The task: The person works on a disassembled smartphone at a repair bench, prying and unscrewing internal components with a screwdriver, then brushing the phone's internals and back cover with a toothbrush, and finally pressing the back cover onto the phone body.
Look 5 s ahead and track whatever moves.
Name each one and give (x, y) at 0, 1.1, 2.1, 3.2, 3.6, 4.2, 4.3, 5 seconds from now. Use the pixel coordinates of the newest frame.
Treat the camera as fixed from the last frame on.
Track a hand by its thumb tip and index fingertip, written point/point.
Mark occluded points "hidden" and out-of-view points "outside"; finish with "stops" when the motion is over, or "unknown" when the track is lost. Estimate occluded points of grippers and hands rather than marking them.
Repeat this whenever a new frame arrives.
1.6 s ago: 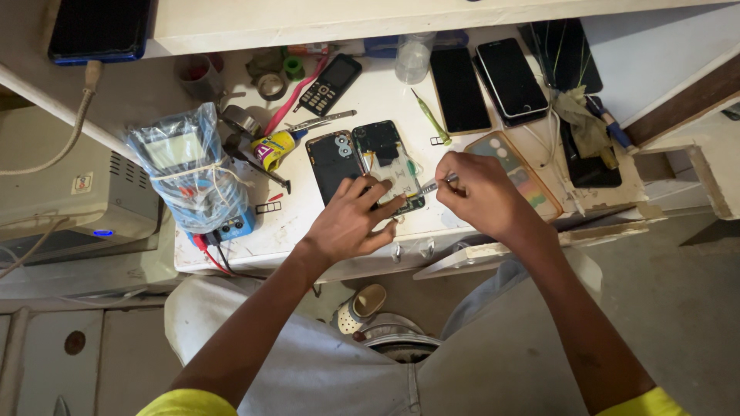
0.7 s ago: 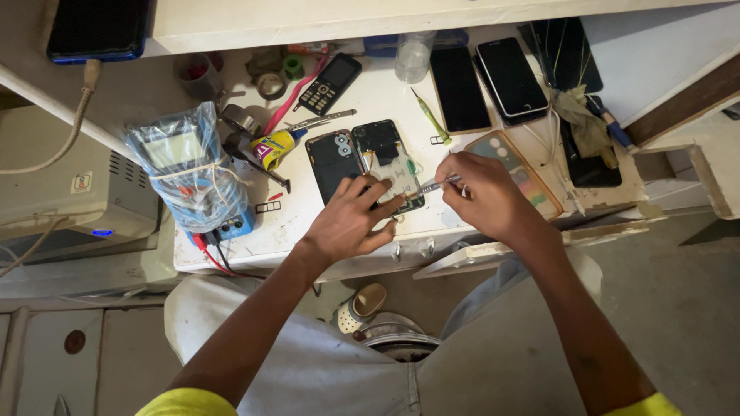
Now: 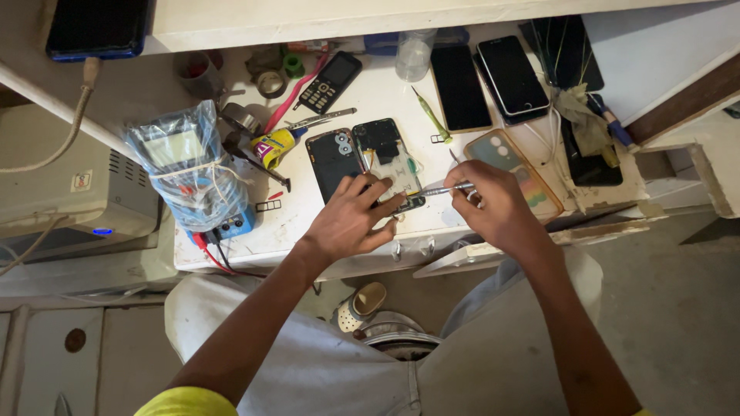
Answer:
silver precision screwdriver: (445, 190) (444, 190) (446, 188) (457, 174) (460, 175) (458, 179) (459, 182) (450, 193)
right hand: (452, 196)/(453, 187) (448, 196)/(448, 188) (453, 195)/(453, 186) (464, 177)/(464, 169) (465, 177)/(466, 169) (468, 183)/(469, 175) (467, 186)/(466, 178) (456, 198)/(454, 189)

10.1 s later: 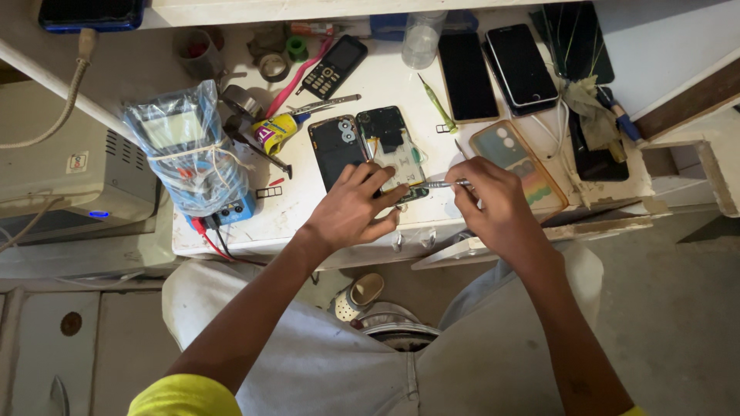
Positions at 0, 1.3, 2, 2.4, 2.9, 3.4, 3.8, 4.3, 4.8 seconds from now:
right hand: (457, 191)/(451, 179) (456, 191)/(451, 181) (457, 190)/(452, 179) (455, 190)/(449, 181) (459, 188)/(455, 179) (446, 183)/(445, 178) stops

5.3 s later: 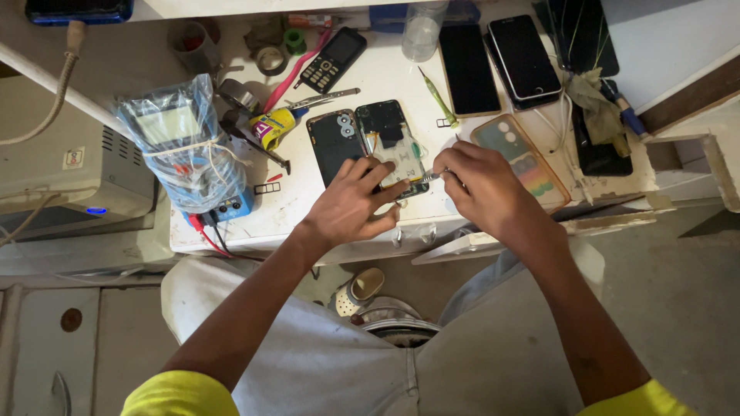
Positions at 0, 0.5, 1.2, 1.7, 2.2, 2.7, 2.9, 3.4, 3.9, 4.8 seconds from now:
silver precision screwdriver: (438, 173) (439, 174) (437, 173) (436, 173) (431, 171) (421, 163) (419, 162) (419, 161) (415, 160) (408, 157)
right hand: (443, 176)/(442, 171) (444, 177)/(443, 172) (442, 175)/(442, 168) (443, 173)/(443, 168) (434, 170)/(436, 167) (418, 173)/(423, 161) (422, 170)/(413, 158) (424, 167)/(411, 147) (416, 170)/(405, 149) (412, 169)/(406, 156)

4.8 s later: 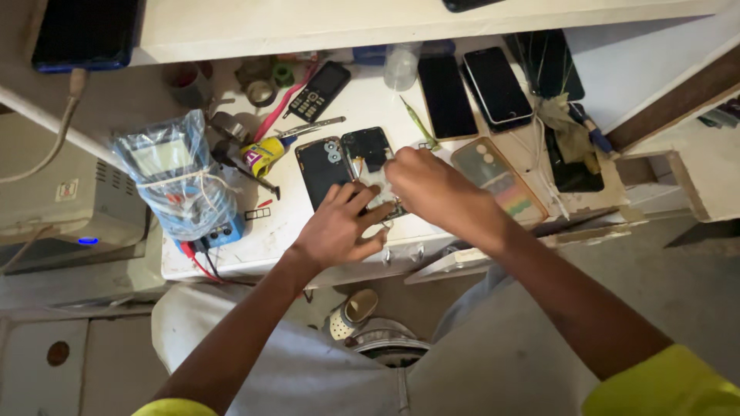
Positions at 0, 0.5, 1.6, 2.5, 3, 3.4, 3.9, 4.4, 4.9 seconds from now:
left hand: (384, 235)/(391, 205) (382, 235)/(390, 206) (382, 233)/(389, 205) (384, 231)/(390, 207) (374, 224)/(388, 203) (377, 216)/(392, 193) (377, 212)/(373, 170) (375, 213)/(370, 180) (376, 212)/(368, 183)
right hand: (399, 190)/(392, 179) (406, 192)/(392, 173) (398, 185)/(391, 176) (389, 188)/(393, 185) (399, 191)/(393, 175) (394, 179)/(406, 181) (399, 186)/(416, 194) (409, 189)/(409, 192) (407, 192)/(398, 181)

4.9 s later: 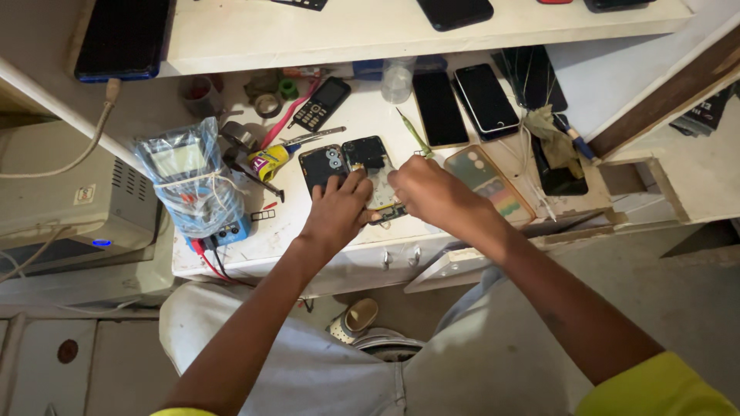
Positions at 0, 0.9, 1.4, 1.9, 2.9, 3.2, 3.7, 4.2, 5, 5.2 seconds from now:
silver precision screwdriver: (394, 179) (425, 182) stops
pink toothbrush: (288, 113) (288, 113) (288, 113) (288, 113) (288, 113) (281, 126) (325, 97) (433, 218) (418, 247) (416, 246)
left hand: (375, 218)/(367, 190) (371, 225)/(365, 201) (371, 226)/(364, 203) (372, 223)/(358, 189) (371, 232)/(357, 200) (370, 244)/(362, 219) (377, 232)/(362, 195) (375, 224)/(368, 192) (378, 227)/(376, 195) (377, 228)/(376, 198)
right hand: (404, 197)/(395, 186) (432, 205)/(438, 198) (425, 204)/(433, 201) (425, 203)/(434, 196) (336, 153)/(323, 133) (270, 139)/(271, 114) (328, 120)/(318, 104) (468, 254)/(464, 251) (436, 287)/(433, 256) (433, 292)/(430, 257)

